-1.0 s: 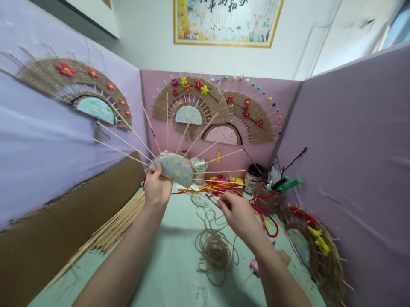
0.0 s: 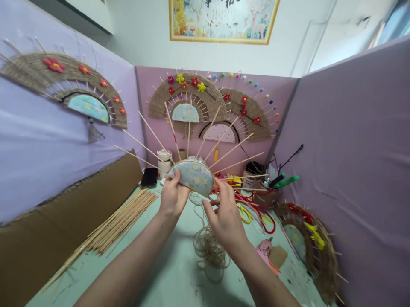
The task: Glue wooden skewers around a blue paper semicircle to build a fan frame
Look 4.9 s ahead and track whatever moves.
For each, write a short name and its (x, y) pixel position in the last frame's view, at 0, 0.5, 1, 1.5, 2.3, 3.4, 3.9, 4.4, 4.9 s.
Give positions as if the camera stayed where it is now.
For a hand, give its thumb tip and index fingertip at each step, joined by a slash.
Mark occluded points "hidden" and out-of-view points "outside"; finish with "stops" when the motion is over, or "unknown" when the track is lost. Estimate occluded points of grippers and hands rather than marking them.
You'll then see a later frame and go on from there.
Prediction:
blue paper semicircle with skewers: (193, 176) (196, 178) (193, 182) (189, 179) (174, 168) (168, 166) (178, 168) (187, 177) (183, 176)
left hand: (179, 165)/(181, 164) (208, 185)/(208, 177) (205, 189)/(205, 181) (200, 184)/(200, 177) (184, 173)/(183, 165) (178, 167)/(178, 159) (181, 172)/(187, 163) (199, 180)/(199, 176) (195, 183)/(206, 179)
right hand: (206, 199)/(214, 178) (209, 197)/(216, 175) (219, 190)/(214, 182) (223, 188)/(216, 186) (261, 181)/(262, 185) (209, 206)/(211, 214) (199, 212)/(201, 198) (208, 189)/(208, 191) (205, 192)/(207, 209)

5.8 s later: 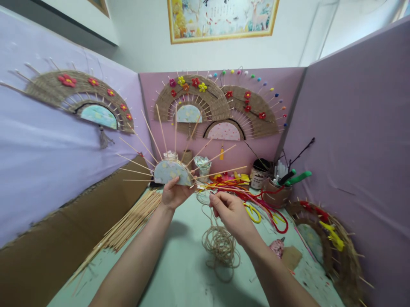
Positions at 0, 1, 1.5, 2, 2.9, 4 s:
blue paper semicircle with skewers: (173, 173) (174, 172) (171, 169) (177, 169) (197, 181) (199, 184)
tangled jute twine: (221, 244) (223, 244) (221, 245) (221, 255) (220, 244) (221, 244)
left hand: (181, 176)/(187, 170) (181, 177)/(187, 171) (179, 173)/(184, 166) (183, 169)/(191, 167) (198, 181)/(210, 185) (200, 186)/(212, 193)
right hand: (210, 194)/(212, 209) (262, 172)/(264, 179) (249, 180)/(252, 186) (202, 233)/(204, 239) (211, 198)/(217, 199) (211, 199)/(217, 205)

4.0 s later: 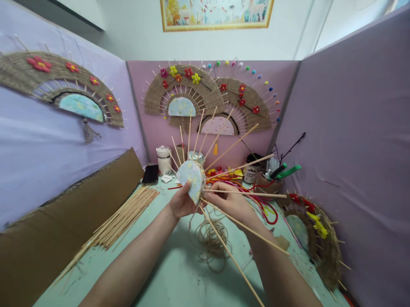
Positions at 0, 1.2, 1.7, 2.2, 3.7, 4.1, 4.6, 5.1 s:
blue paper semicircle with skewers: (191, 179) (186, 172) (190, 173) (206, 183) (216, 176) (213, 177) (205, 174) (179, 166)
left hand: (192, 181)/(205, 188) (189, 169)/(202, 174) (191, 172)/(201, 179) (206, 185)/(205, 193) (209, 185)/(211, 169) (210, 184)/(210, 172) (201, 179)/(202, 170) (186, 173)/(195, 163)
right hand: (202, 194)/(209, 199) (198, 191)/(198, 197) (205, 186)/(208, 190) (208, 189)/(213, 188) (216, 180)/(221, 182) (214, 180)/(218, 182) (207, 187)/(210, 187) (216, 180)/(218, 182)

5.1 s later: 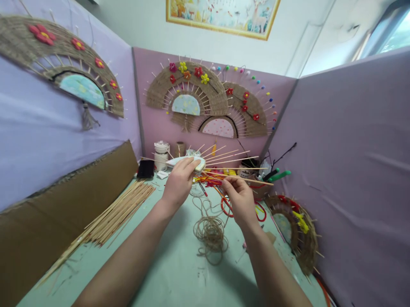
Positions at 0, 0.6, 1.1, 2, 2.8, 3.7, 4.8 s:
blue paper semicircle with skewers: (186, 163) (190, 165) (194, 167) (183, 165) stops
pink hot glue gun: (270, 230) (270, 230) (259, 243) (248, 232) (219, 199) stops
left hand: (193, 170)/(202, 161) (200, 175)/(208, 169) (203, 177)/(211, 173) (193, 174)/(200, 167) stops
right hand: (224, 179)/(224, 181) (230, 215)/(229, 214) (259, 256)/(264, 247) (251, 249)/(241, 239) (217, 217)/(212, 209) (220, 213)/(213, 209) (218, 215)/(218, 223)

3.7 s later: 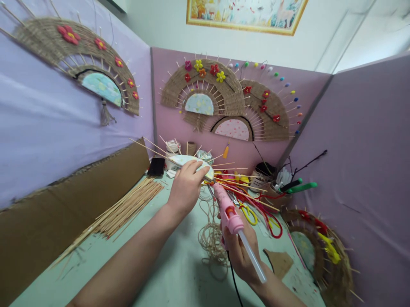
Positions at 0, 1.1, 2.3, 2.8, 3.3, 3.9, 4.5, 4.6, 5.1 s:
right hand: (228, 224)/(220, 218) (226, 226)/(224, 235) (227, 226)/(220, 223) (228, 225)/(220, 219) (229, 224)/(221, 219) (228, 226)/(222, 224) (229, 225)/(222, 224) (229, 225)/(222, 223) (230, 222)/(223, 220)

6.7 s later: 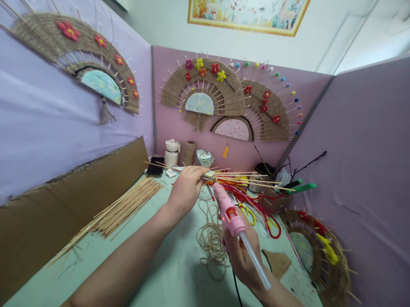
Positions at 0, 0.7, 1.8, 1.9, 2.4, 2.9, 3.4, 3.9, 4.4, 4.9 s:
blue paper semicircle with skewers: (193, 171) (192, 172) (196, 167) (196, 169) (199, 172) (207, 180) (214, 185) (195, 171) (195, 172) (197, 167)
tangled jute twine: (212, 240) (212, 240) (212, 240) (212, 240) (215, 240) (217, 240) (218, 242) (217, 242) (223, 243) (220, 245)
pink hot glue gun: (228, 209) (229, 207) (285, 260) stops
left hand: (202, 178)/(211, 171) (202, 176)/(210, 169) (204, 175)/(213, 165) (205, 175)/(214, 165) (211, 179)/(219, 170) (220, 183)/(223, 176) (227, 187)/(227, 184) (205, 170)/(205, 169) (205, 173)/(205, 170) (194, 157)/(196, 159)
right hand: (228, 224)/(221, 222) (229, 223)/(224, 225) (225, 210)/(232, 194) (214, 196)/(222, 188) (224, 193)/(218, 187) (228, 186)/(227, 191) (231, 185)/(229, 195) (232, 189)/(232, 194) (284, 179)/(288, 180) (236, 189)/(235, 194)

